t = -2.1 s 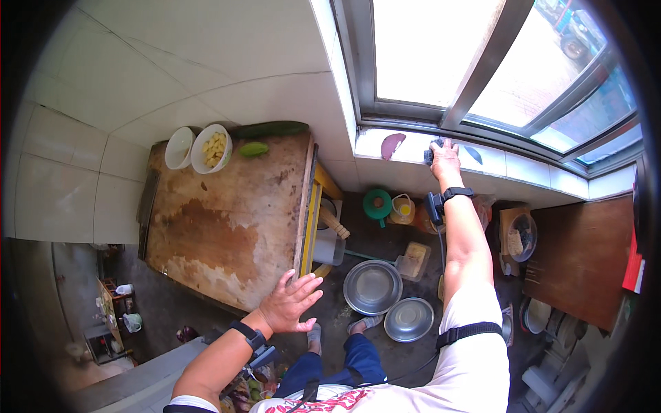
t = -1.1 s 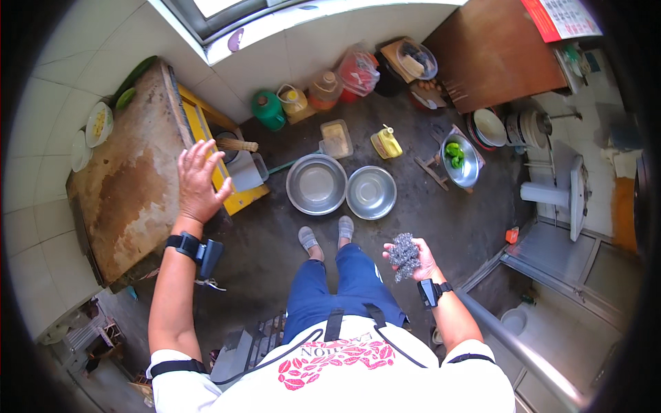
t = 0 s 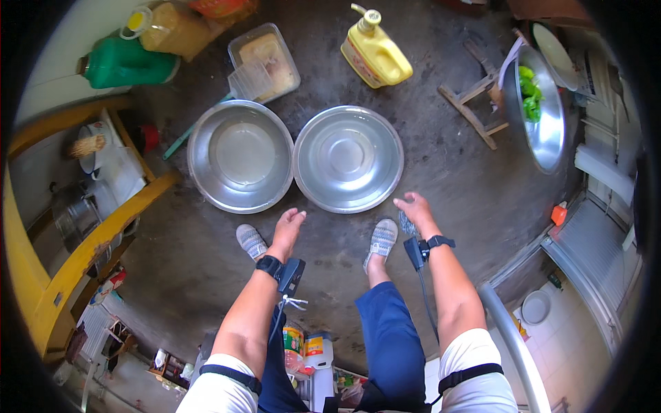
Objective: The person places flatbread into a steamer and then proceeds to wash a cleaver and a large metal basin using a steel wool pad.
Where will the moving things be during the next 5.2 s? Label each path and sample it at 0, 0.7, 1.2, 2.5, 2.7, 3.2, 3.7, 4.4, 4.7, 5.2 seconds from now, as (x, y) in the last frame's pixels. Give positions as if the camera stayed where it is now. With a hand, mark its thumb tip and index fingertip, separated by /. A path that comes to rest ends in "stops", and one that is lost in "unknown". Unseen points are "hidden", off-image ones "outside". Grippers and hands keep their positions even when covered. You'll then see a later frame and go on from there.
steel wool pad: (407, 221) (399, 209) (430, 293) outside outside (111, 412) outside outside outside hidden
large metal basin: (348, 159) (348, 159) (351, 233) hidden hidden hidden (94, 403) hidden hidden hidden
left hand: (303, 212)/(298, 209) (318, 193)/(319, 185) (312, 269)/(317, 256) outside outside/(143, 410) (134, 407)/(130, 402) (132, 398)/(130, 393) (114, 400)/(112, 394) (113, 398)/(113, 393) (116, 396)/(117, 392)
right hand: (399, 202)/(405, 196) (389, 191)/(387, 189) (423, 263)/(417, 260) outside outside/(113, 410) (98, 398)/(103, 390) (115, 398)/(120, 390) (101, 405)/(107, 399) (90, 405)/(93, 392) unknown

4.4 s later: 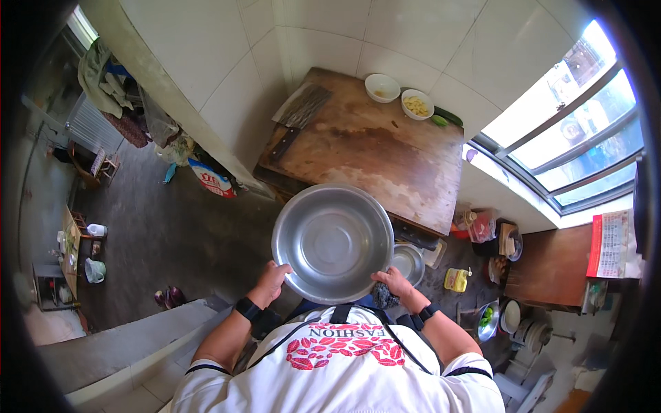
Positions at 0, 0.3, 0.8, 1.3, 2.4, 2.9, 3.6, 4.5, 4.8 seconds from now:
steel wool pad: (385, 295) (395, 288) (371, 235) (341, 233) (309, 151) (442, 187) (338, 230) (357, 151) (347, 125)
large metal basin: (333, 244) (333, 242) (331, 245) (333, 244) (328, 251) (324, 251) (329, 247) (324, 252) (322, 253)
right hand: (373, 274)/(370, 277) (380, 267)/(377, 267) (365, 231)/(367, 222) (351, 238)/(336, 231) (318, 163)/(303, 151) (438, 195)/(440, 183) (348, 242)/(332, 229) (365, 159)/(358, 143) (350, 136)/(348, 122)

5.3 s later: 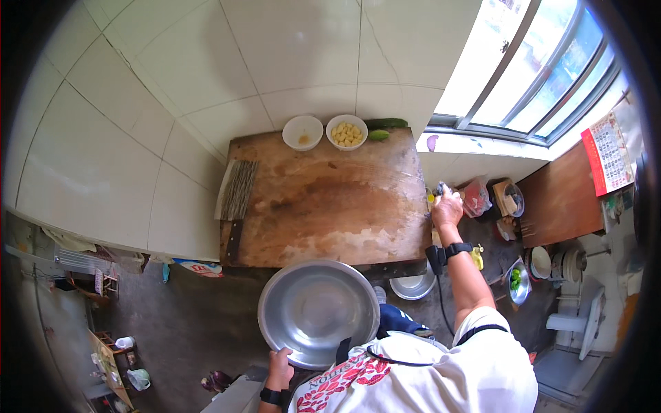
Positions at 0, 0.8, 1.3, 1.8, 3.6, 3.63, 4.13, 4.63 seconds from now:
steel wool pad: (441, 191) (407, 165) (446, 207) (269, 228) (434, 199) (423, 200) (448, 206) (362, 194)
right hand: (434, 195)/(437, 184) (412, 179)/(407, 167) (440, 214)/(442, 200) (282, 237)/(266, 226) (440, 211)/(438, 197) (426, 213)/(422, 199) (444, 216)/(442, 201) (372, 198)/(365, 189)

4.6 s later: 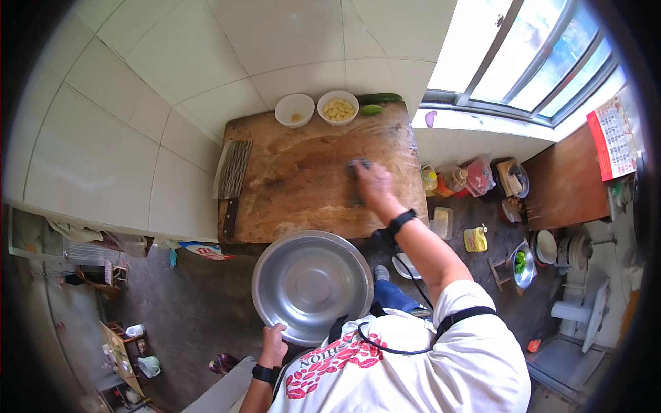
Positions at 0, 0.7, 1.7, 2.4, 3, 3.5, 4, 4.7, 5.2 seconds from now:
steel wool pad: (358, 168) (351, 177) (409, 166) (321, 271) (299, 251) (263, 219) (371, 205) (293, 209) (385, 207)
right hand: (368, 173)/(361, 164) (359, 183)/(349, 171) (415, 168)/(414, 157) (331, 279)/(317, 272) (309, 252)/(293, 245) (271, 214)/(256, 219) (376, 215)/(363, 222) (301, 203)/(288, 207) (381, 225)/(376, 229)

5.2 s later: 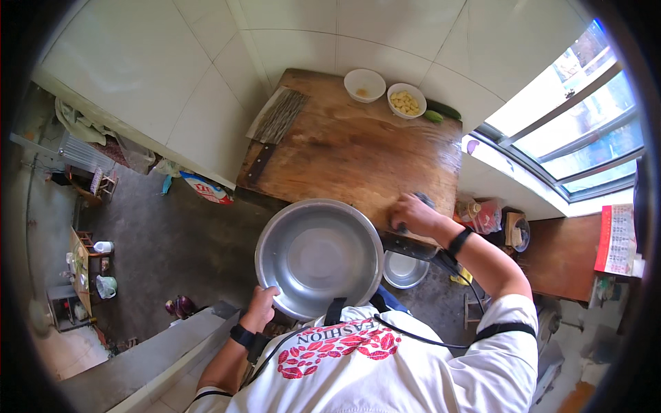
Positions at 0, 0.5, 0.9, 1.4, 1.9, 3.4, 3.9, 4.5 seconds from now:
steel wool pad: (413, 210) (442, 225) (405, 207) (445, 234) (373, 226) (432, 137) (461, 129) (445, 162)
large metal basin: (319, 259) (316, 260) (314, 258) (318, 259) (315, 257) (307, 263) stops
left hand: (278, 291)/(280, 285) (276, 292)/(279, 284) (274, 290)/(276, 282) (277, 291)/(279, 286) (275, 290)/(276, 283) (271, 297)/(272, 284) (270, 298)/(272, 289) (271, 303)/(273, 297)
right hand: (403, 224)/(397, 227) (447, 228)/(440, 224) (400, 212)/(395, 211) (450, 237)/(443, 233) (343, 255)/(337, 251) (437, 143)/(438, 134) (456, 131)/(456, 128) (447, 175)/(446, 161)

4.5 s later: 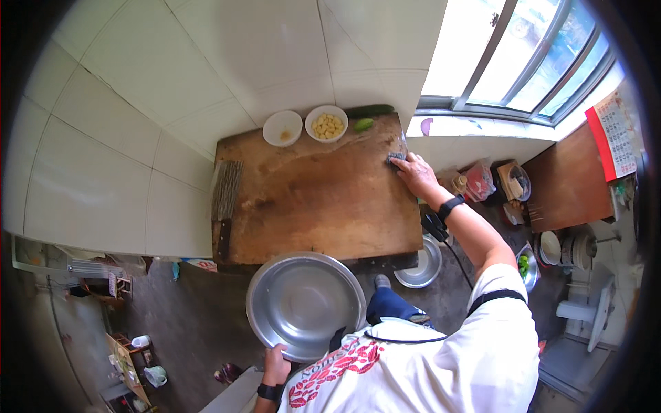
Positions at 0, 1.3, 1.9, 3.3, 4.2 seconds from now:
steel wool pad: (396, 161) (300, 235) (391, 252) (341, 174) (366, 143)
right hand: (403, 173)/(396, 159) (326, 250)/(305, 243) (401, 262)/(403, 262) (349, 181)/(339, 172) (362, 151)/(357, 144)

